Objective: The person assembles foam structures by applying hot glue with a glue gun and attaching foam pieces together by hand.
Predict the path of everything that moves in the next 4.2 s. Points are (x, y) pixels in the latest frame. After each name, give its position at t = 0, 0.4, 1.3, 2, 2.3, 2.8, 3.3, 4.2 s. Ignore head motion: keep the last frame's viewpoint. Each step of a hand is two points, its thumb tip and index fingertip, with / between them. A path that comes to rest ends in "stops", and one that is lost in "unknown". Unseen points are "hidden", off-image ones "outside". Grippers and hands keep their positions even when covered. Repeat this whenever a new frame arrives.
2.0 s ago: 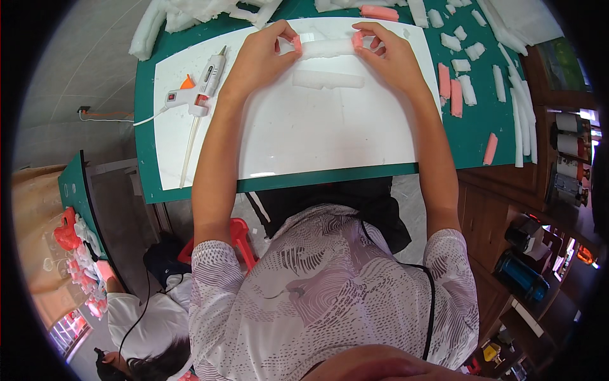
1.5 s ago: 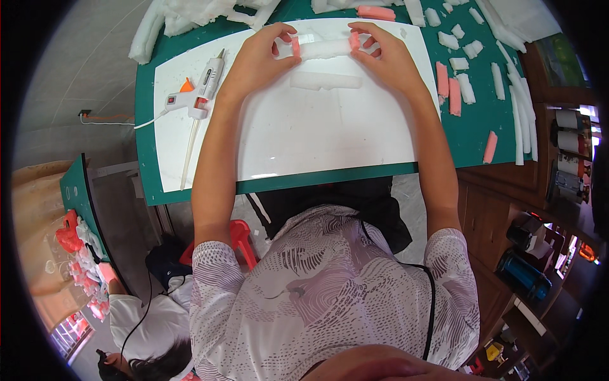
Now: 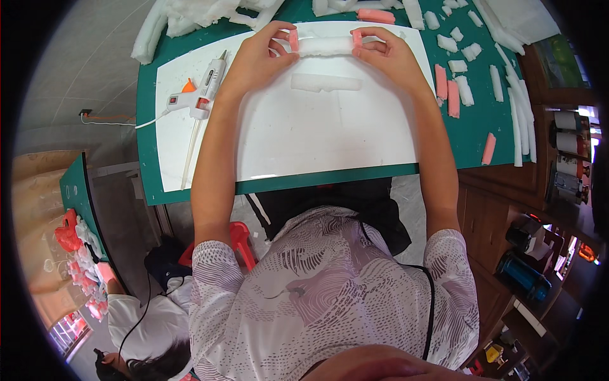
white hot glue gun: (206, 91) (206, 91) (205, 91) (259, 68) (287, 70) (295, 82) (295, 84) (294, 87)
white foam strip with pink ends: (325, 46) (324, 41) (330, 40) (325, 37) (305, 37) stops
left hand: (293, 55)/(291, 29) (291, 53)/(287, 26) (178, 105)/(183, 82) (254, 76)/(257, 56) (277, 83)/(283, 58) (282, 90)/(287, 62) (282, 92)/(288, 65) (278, 95)/(281, 74)
right hand: (353, 53)/(355, 36) (353, 48)/(354, 31) (356, 45)/(358, 31) (348, 46)/(352, 29) (345, 48)/(348, 30) (342, 51)/(345, 32) stops

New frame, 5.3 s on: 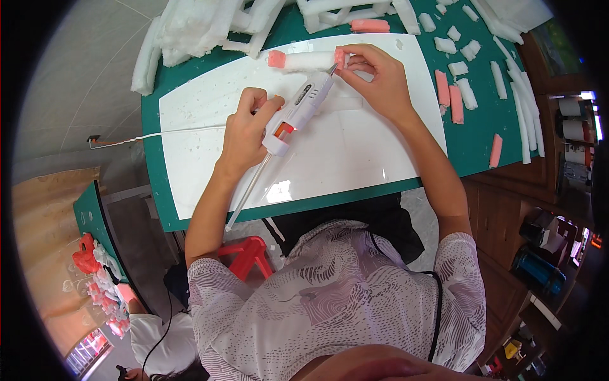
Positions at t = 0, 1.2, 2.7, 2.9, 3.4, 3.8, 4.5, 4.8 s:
white hot glue gun: (294, 114) (253, 93) (244, 85) (242, 86) (241, 85) (244, 86) (251, 85) (237, 108)
white foam strip with pink ends: (306, 61) (323, 46) (328, 42) (327, 42) (328, 41) stops
left hand: (281, 125)/(281, 100) (255, 105)/(253, 84) (252, 96)/(244, 90) (251, 97)/(241, 91) (251, 94)/(240, 86) (252, 98)/(245, 82) (252, 98)/(247, 80) (227, 119)/(223, 99)
right hand: (339, 70)/(339, 49) (353, 61)/(356, 40) (358, 55)/(362, 35) (358, 54)/(361, 35) (358, 55)/(362, 33) (359, 53)/(364, 32) stops

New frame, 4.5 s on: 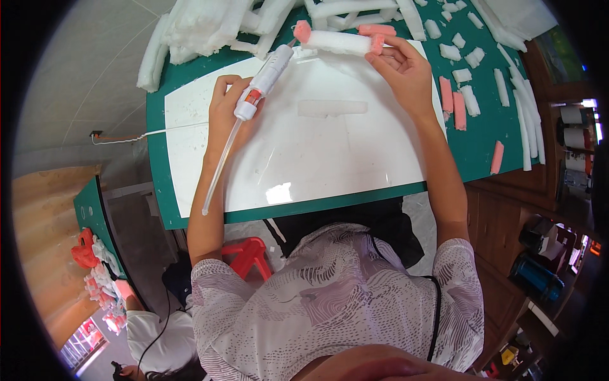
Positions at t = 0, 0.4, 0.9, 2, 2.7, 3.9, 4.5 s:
white hot glue gun: (260, 86) (239, 109) (223, 132) (218, 138) stops
white foam strip with pink ends: (339, 42) (338, 42) (329, 51) (336, 54) (335, 62) (341, 67) (322, 65)
plain white foam strip: (332, 109) (332, 109) (332, 109) hidden (353, 48) (351, 52) (323, 47)
left hand: (258, 99)/(254, 82) (232, 120)/(229, 99) (205, 151)/(205, 123) (322, 78)/(341, 64) (327, 56)/(345, 45) (327, 51)/(345, 37) (260, 41)/(276, 38)
right hand: (368, 56)/(373, 36) (365, 55)/(370, 37) (357, 59)/(361, 43) (348, 65)/(351, 46) (347, 67)/(349, 48) (365, 51)/(351, 50) (369, 49)/(354, 47)

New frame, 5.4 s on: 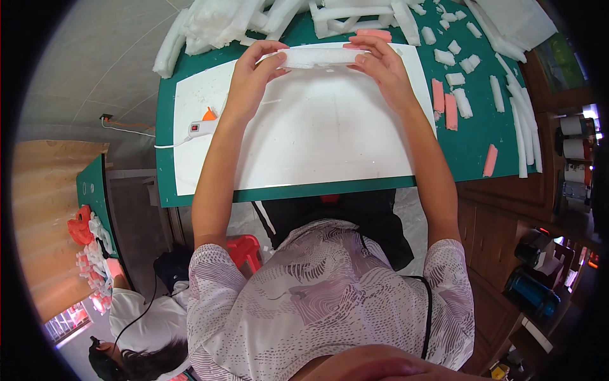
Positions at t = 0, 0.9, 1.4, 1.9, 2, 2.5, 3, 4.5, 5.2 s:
plain white foam strip: (320, 57) (326, 72) (324, 73) (323, 76) (324, 75) (323, 75) (324, 76) (320, 69) (318, 83)
left hand: (278, 52)/(284, 46) (295, 77)/(284, 49) (294, 80)/(282, 52) (293, 81)/(279, 53) (293, 81)/(281, 52) (292, 82)/(281, 53) (294, 82)/(281, 56) (284, 73)/(278, 53) (284, 81)/(277, 60)
right hand: (359, 56)/(350, 39) (357, 71)/(356, 34) (361, 76)/(356, 35) (356, 80)/(354, 37) (356, 80)/(355, 37) (356, 79)/(354, 37) (356, 80)/(354, 38) (354, 70)/(351, 41) (342, 80)/(341, 53)

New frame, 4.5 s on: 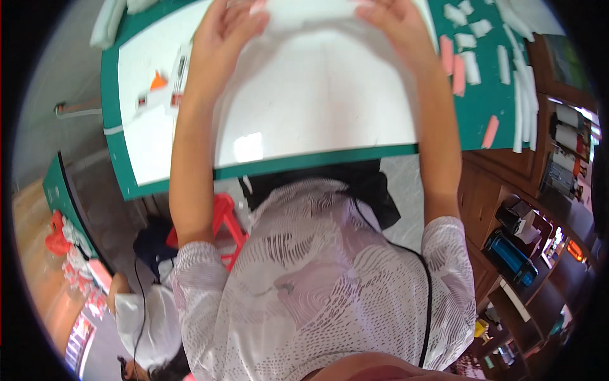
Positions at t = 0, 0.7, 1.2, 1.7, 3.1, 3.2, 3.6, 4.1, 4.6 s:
plain white foam strip: (310, 11) (307, 28) (300, 27) (303, 26) (303, 26) (303, 27) (318, 26) stops
left hand: (262, 16)/outside (261, 26)/(251, 1) (264, 24)/(251, 3) (265, 26)/(249, 2) (267, 27)/(253, 2) (268, 27)/(253, 3) (283, 33)/outside (292, 39)/outside (289, 34)/outside
right hand: (355, 15)/outside (339, 26)/outside (340, 27)/outside (340, 28)/outside (341, 28)/outside (340, 29)/outside (356, 31)/outside stops

